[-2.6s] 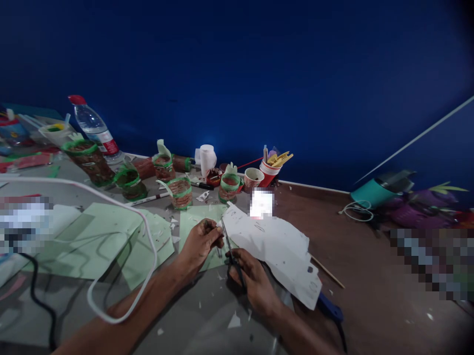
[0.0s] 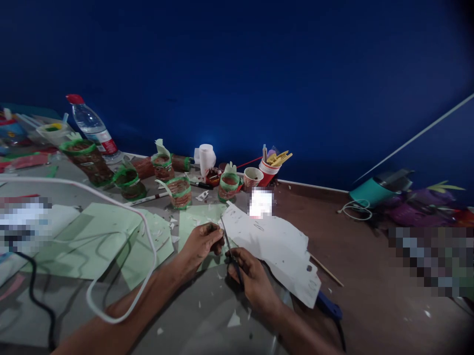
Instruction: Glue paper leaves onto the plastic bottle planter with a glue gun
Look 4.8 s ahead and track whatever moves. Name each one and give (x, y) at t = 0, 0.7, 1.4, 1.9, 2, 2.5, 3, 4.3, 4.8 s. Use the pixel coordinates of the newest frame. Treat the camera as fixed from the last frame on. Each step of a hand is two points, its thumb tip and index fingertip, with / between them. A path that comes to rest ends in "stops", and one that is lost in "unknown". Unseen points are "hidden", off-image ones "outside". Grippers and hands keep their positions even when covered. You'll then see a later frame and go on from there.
left hand: (228, 230)/(222, 241) (229, 229)/(221, 242) (229, 229)/(220, 242) (228, 230)/(219, 242) (228, 231)/(219, 242) (229, 232)/(218, 242) (225, 233)/(216, 240) (227, 239)/(221, 242) (226, 239)/(221, 242)

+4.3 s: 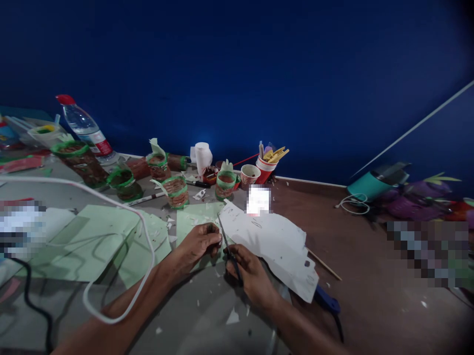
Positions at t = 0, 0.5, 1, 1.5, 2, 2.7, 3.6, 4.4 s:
small pale green paper cutout: (221, 238) (220, 237) (220, 238) (220, 238) (220, 238) (220, 231) stops
left hand: (224, 237)/(218, 240) (223, 238)/(218, 240) (222, 238)/(218, 240) (221, 238)/(217, 241) (223, 234)/(216, 234) (222, 231)/(218, 232) stops

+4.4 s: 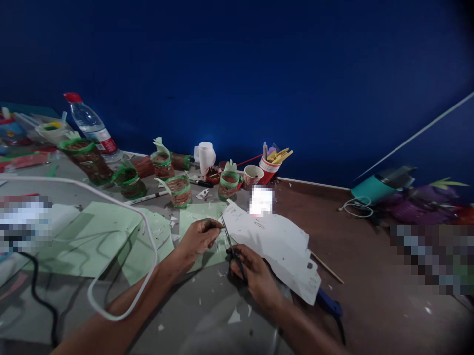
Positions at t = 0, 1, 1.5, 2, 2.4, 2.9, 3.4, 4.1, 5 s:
black-handled scissors: (232, 249) (235, 247) (237, 248) (236, 248) (236, 249) (236, 250) (230, 257) (220, 265) (205, 297)
small pale green paper cutout: (222, 228) (221, 220) (210, 225) (128, 220) (135, 229) (139, 228) hidden hidden hidden
left hand: (221, 232)/(221, 229) (221, 225)/(219, 221) (212, 230)/(208, 226) (131, 224)/(126, 221) (132, 229)/(133, 227) (136, 228)/(137, 227) (169, 255)/(176, 252) (132, 252)/(135, 244) (143, 239)/(139, 236)
right hand: (226, 259)/(230, 259) (234, 255)/(231, 256) (236, 256)/(231, 255) (236, 255)/(232, 256) (239, 254)/(231, 257) (237, 255)/(231, 257) (232, 275)/(225, 258) (230, 279)/(223, 257) (218, 319)/(208, 283)

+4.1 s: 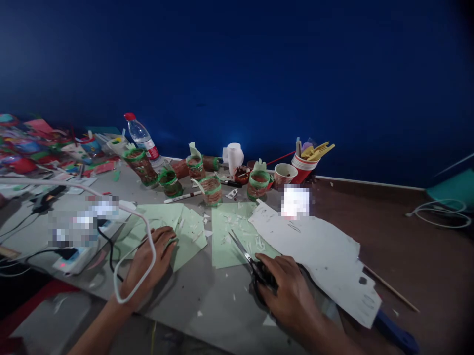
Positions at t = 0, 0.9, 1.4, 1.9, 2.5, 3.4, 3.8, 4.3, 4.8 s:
black-handled scissors: (252, 263) (238, 292) (239, 297) stops
left hand: (174, 242)/(176, 236) (182, 231)/(178, 229) (183, 224)/(179, 224) (178, 221)/(181, 224) (216, 249)/(220, 248) (231, 280)/(240, 277) (234, 286)/(241, 282) (228, 272)/(236, 273) (233, 248)/(236, 249)
right hand: (263, 279)/(255, 256) (253, 316)/(241, 279) (252, 326)/(241, 282) (251, 315)/(244, 279) (267, 268)/(259, 255) (184, 222)/(185, 222) (185, 220)/(185, 222) (229, 223)/(227, 229) (260, 242)/(255, 247)

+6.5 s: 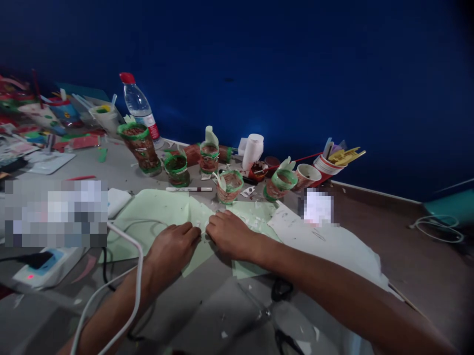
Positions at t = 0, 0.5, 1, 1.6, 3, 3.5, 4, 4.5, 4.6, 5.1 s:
black pen: hidden hidden hidden hidden (324, 272) (316, 267) (352, 278) (320, 239) (325, 258) (302, 242)
left hand: (198, 234)/(198, 240) (225, 260)/(231, 263) (276, 305)/(279, 309) (288, 349)/(287, 297) (259, 319)/(276, 280) (267, 329)/(275, 280) (269, 324)/(278, 283) (274, 306)/(284, 289) (264, 302)/(282, 290) (269, 335)/(281, 288)
right hand: (211, 234)/(211, 235) (258, 246)/(252, 250) (265, 252)/(264, 256) (263, 251)/(262, 252) (364, 303)/(343, 285) (325, 280)/(312, 261) (418, 300)/(385, 300) (355, 236)/(344, 242) (342, 222)/(330, 235) (316, 229)/(295, 228)

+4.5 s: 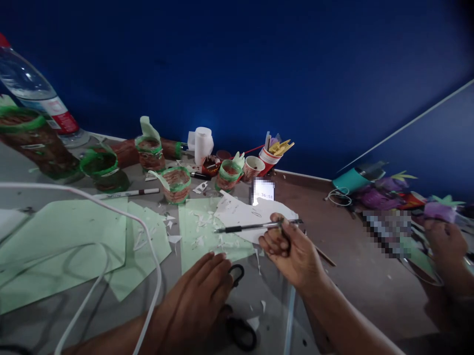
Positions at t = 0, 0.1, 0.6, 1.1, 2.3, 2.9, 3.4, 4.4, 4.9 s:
black pen: (256, 226) (260, 243) (244, 232) (253, 241) (252, 251) (251, 250) (254, 245) (265, 245) (266, 250)
left hand: (225, 300)/(234, 279) (218, 298)/(234, 280) (223, 329)/(234, 278) (223, 324)/(236, 274) (230, 335)/(242, 272) (230, 337)/(242, 271) (226, 317)/(241, 270) (224, 317)/(225, 267) (218, 311)/(224, 266)
right hand: (280, 218)/(275, 225) (273, 207)/(265, 220) (254, 217)/(240, 220) (243, 236)/(234, 234) (232, 251)/(228, 253) (232, 250)/(228, 251) (233, 247)/(232, 247) (243, 240)/(239, 240) (238, 244)/(235, 245)

